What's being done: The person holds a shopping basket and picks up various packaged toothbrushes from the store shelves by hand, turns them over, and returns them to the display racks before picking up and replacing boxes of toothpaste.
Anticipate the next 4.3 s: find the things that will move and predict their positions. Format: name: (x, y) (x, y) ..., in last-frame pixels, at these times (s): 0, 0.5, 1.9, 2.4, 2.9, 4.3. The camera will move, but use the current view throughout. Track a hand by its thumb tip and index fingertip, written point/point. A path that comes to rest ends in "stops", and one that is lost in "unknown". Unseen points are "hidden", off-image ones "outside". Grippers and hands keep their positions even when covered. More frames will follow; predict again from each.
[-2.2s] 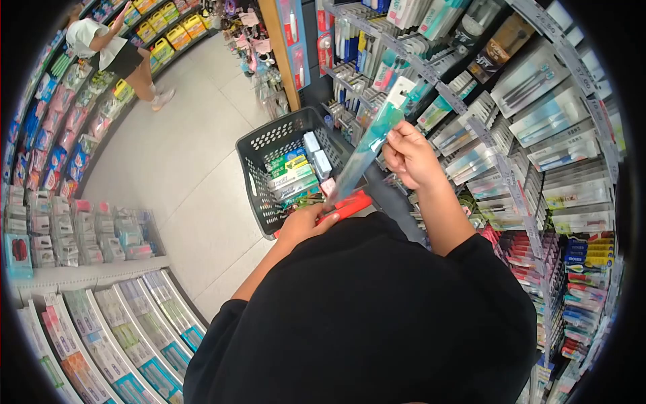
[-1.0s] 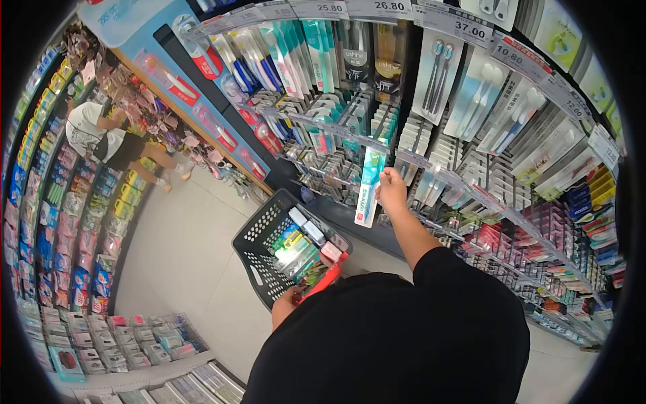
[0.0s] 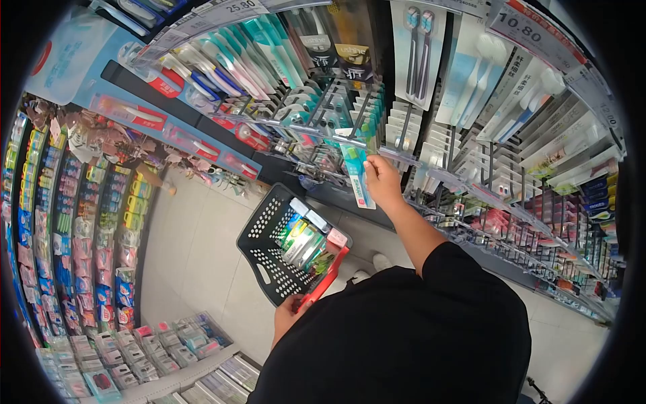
teal single toothbrush pack: (356, 170) (369, 151) (366, 158) (363, 165) (361, 176) (357, 165)
right hand: (365, 165)/(365, 161) (367, 154)/(377, 145) (366, 140)/(365, 139) (367, 153)/(362, 144) (369, 163)/(367, 161) (363, 155)/(365, 156)

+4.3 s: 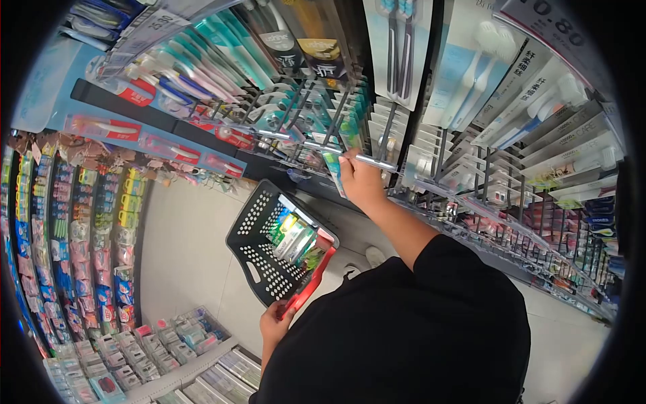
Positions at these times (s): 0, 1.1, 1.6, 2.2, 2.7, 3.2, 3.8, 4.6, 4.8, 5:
black shopping basket with red handle: (281, 245) (298, 249) (294, 288) (294, 348) (322, 384) (311, 400) outside (330, 401) (342, 399) (348, 396)
teal single toothbrush pack: (337, 168) hidden (353, 154) stops
left hand: (293, 309)/(286, 304) (305, 303)/(301, 297) (317, 325)/(314, 314) (318, 385)/(327, 371) outside/(339, 399) outside (278, 401)/(280, 399) (284, 384)/(283, 381) (292, 380)/(288, 378) (298, 374)/(295, 372)
right hand: (342, 159)/(345, 159) (351, 169)/(364, 158) (316, 326)/(308, 317) (334, 373)/(337, 368) outside/(352, 403) outside outside (279, 397)/(291, 393) (285, 395)/(298, 388) (287, 388)/(301, 382)

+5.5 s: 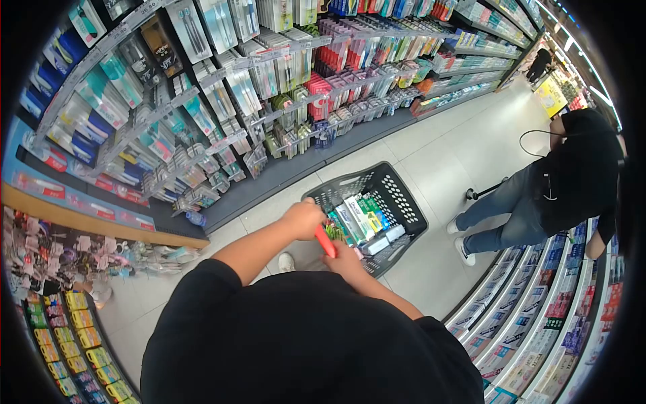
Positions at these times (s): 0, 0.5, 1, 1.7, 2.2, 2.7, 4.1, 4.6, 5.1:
black shopping basket with red handle: (367, 217) (349, 186) (381, 165) (396, 157) (377, 153) (374, 154) (372, 158) (359, 154) (359, 155)
white and pale blue toothbrush pack: (243, 93) (243, 93) (243, 93) (243, 93) (233, 93) (239, 104) (236, 99) (230, 98) (230, 98)
left hand: (315, 229)/(315, 226) (332, 208)/(334, 205) (374, 195)/(372, 195) (311, 182)/(302, 168) (243, 86)/(217, 95) (246, 94)/(228, 99) (246, 97)/(227, 100) (237, 95)/(216, 93) (176, 121)/(153, 128)
right hand: (320, 257)/(328, 250) (337, 230)/(347, 234) (382, 219)/(388, 223) (412, 197)/(413, 202) (390, 180)/(398, 185) (389, 179)/(398, 183) (394, 186)/(401, 190) (389, 182)/(394, 186) (391, 186)/(396, 186)

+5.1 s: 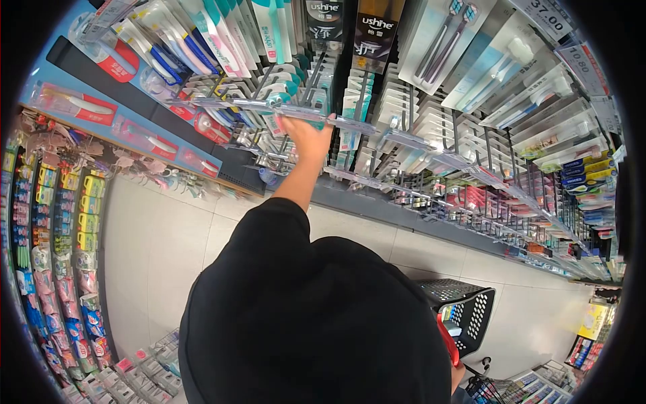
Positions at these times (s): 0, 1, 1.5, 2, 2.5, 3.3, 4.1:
black shopping basket with red handle: (456, 315) (456, 320) (458, 325) (458, 325) (467, 336) stops
teal single toothbrush pack: (349, 139) (352, 135) (338, 164) (364, 195) (429, 242) (447, 259) (440, 251)
left hand: (328, 118)/(289, 104) (366, 132)/(348, 115) (350, 170)/(332, 155) (380, 210)/(363, 182) (448, 257)/(444, 221) (454, 261)/(481, 254) (444, 248)/(453, 237)
right hand: (448, 357)/(450, 358) (445, 359)/(447, 361) (446, 357)/(447, 358) (445, 355)/(453, 354) (416, 311)/(425, 285) (420, 313)/(449, 294) (438, 311)/(419, 290)

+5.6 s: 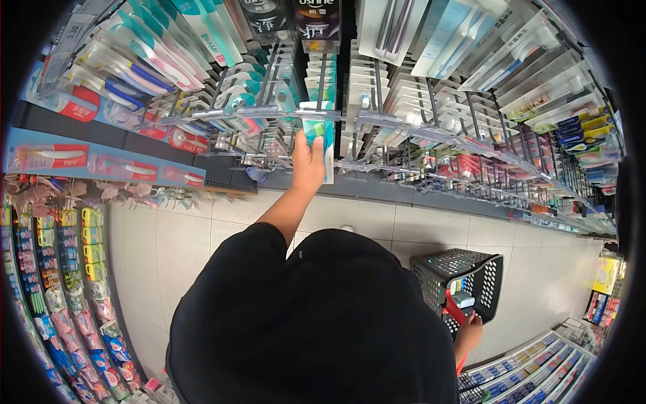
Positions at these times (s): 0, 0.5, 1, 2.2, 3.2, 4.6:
black shopping basket with red handle: (459, 286) (460, 284) (460, 282) (463, 290) (519, 323) (544, 279)
left hand: (319, 137)/(314, 128) (322, 136)/(314, 123) (321, 125)/(316, 119) (398, 239)/(400, 231) (470, 308)/(477, 300) (527, 268)/(532, 263)
right hand: (473, 312)/(472, 319) (474, 310)/(471, 320) (473, 310)/(471, 321) (473, 319)/(477, 318) (480, 335)/(484, 336) (532, 311)/(529, 316)

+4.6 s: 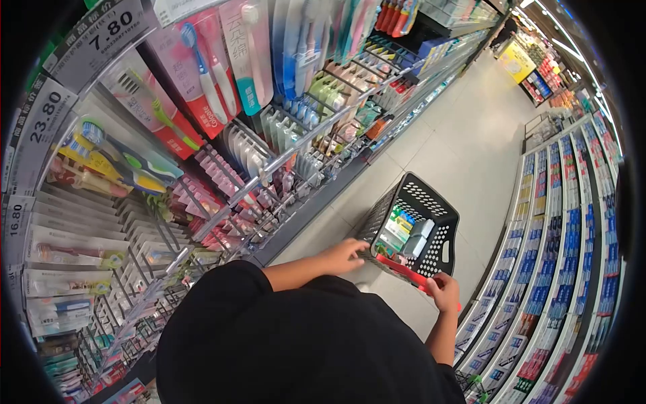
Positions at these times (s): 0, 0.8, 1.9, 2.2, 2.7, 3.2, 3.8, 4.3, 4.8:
black shopping basket with red handle: (412, 230) (437, 198) (439, 176) stops
red and pale green Colgate toothbrush pack: hidden (295, 165) (399, 155) (393, 152) (385, 160) (396, 160) (402, 152) (395, 150) (391, 166)
left hand: (360, 264)/(367, 245) (295, 152)/(286, 148) (395, 148)/(397, 152) (387, 144)/(390, 143) (410, 180)/(400, 149) (409, 170)/(407, 150) (393, 151)/(409, 151) (390, 149)/(400, 146) (410, 170)/(395, 149)
right hand: (426, 281)/(433, 281) (446, 242)/(452, 237) (421, 207)/(418, 185) (414, 206)/(408, 197) (423, 202)/(427, 189) (421, 215)/(438, 186) (422, 216)/(428, 193) (418, 219)/(420, 196) (412, 216)/(414, 190)

